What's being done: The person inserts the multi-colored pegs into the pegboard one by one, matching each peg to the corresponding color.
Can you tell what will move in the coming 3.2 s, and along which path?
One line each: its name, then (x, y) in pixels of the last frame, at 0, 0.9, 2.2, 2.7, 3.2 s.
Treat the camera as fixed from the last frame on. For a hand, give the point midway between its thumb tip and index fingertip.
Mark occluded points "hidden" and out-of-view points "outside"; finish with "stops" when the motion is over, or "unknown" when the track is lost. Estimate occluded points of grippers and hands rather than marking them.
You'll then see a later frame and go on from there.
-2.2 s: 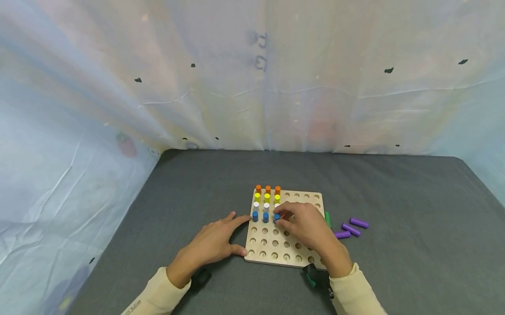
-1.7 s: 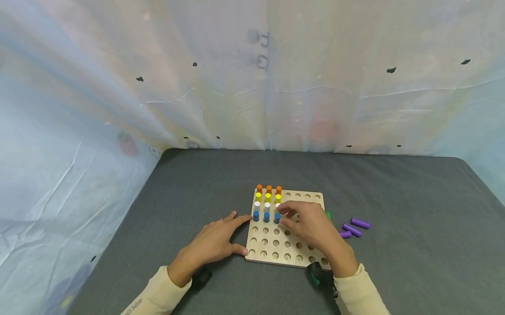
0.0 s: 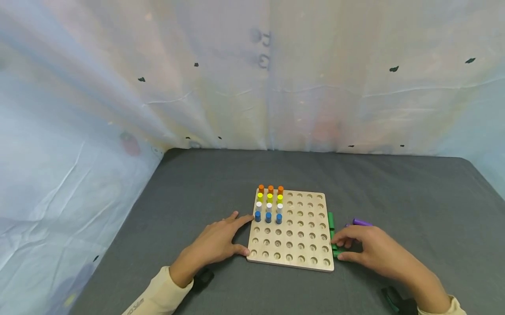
green peg: (339, 254) (345, 250) (348, 231) (317, 225) (283, 220)
right hand: (333, 254) (340, 255) (343, 235) (313, 229) (281, 223)

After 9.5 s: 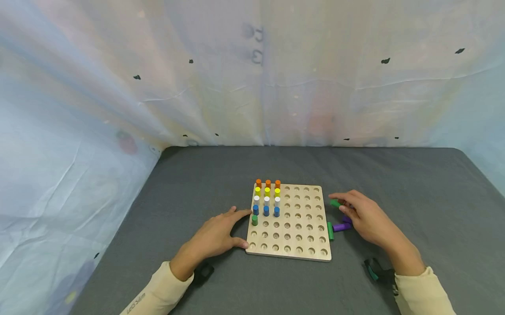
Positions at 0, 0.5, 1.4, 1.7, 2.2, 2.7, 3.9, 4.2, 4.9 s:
green peg: (335, 204) (337, 200) (301, 204) (282, 203) (264, 215) (265, 220) stops
right hand: (333, 204) (335, 202) (297, 204) (277, 204) (260, 216) (260, 221) (267, 223) (295, 225) (323, 233)

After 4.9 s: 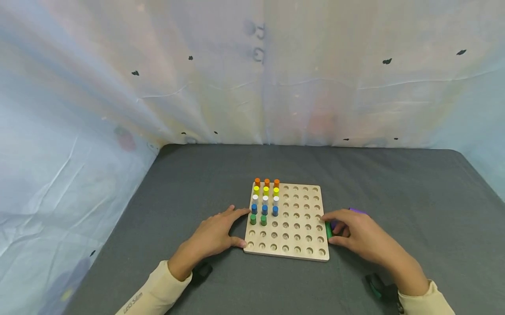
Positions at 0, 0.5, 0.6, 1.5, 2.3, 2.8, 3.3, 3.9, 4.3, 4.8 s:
green peg: (329, 230) (331, 230) (332, 230) (334, 231) (334, 227) (333, 222) (331, 221) (298, 212) (281, 210) (275, 218)
right hand: (322, 232) (326, 232) (325, 232) (328, 232) (329, 231) (328, 226) (327, 225) (294, 215) (276, 213) (270, 219)

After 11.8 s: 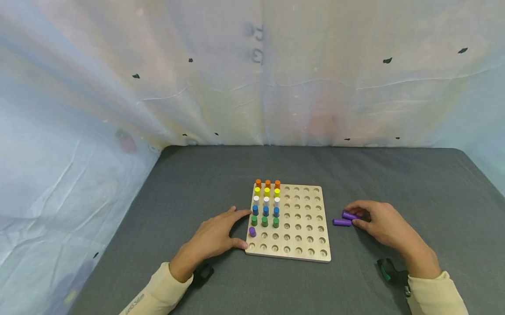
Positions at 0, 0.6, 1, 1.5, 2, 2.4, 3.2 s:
purple peg: (351, 216) (353, 207) (344, 204) (296, 215) (266, 229) (264, 231) (264, 232)
right hand: (346, 218) (347, 209) (339, 205) (291, 217) (261, 231) (259, 234) (295, 226)

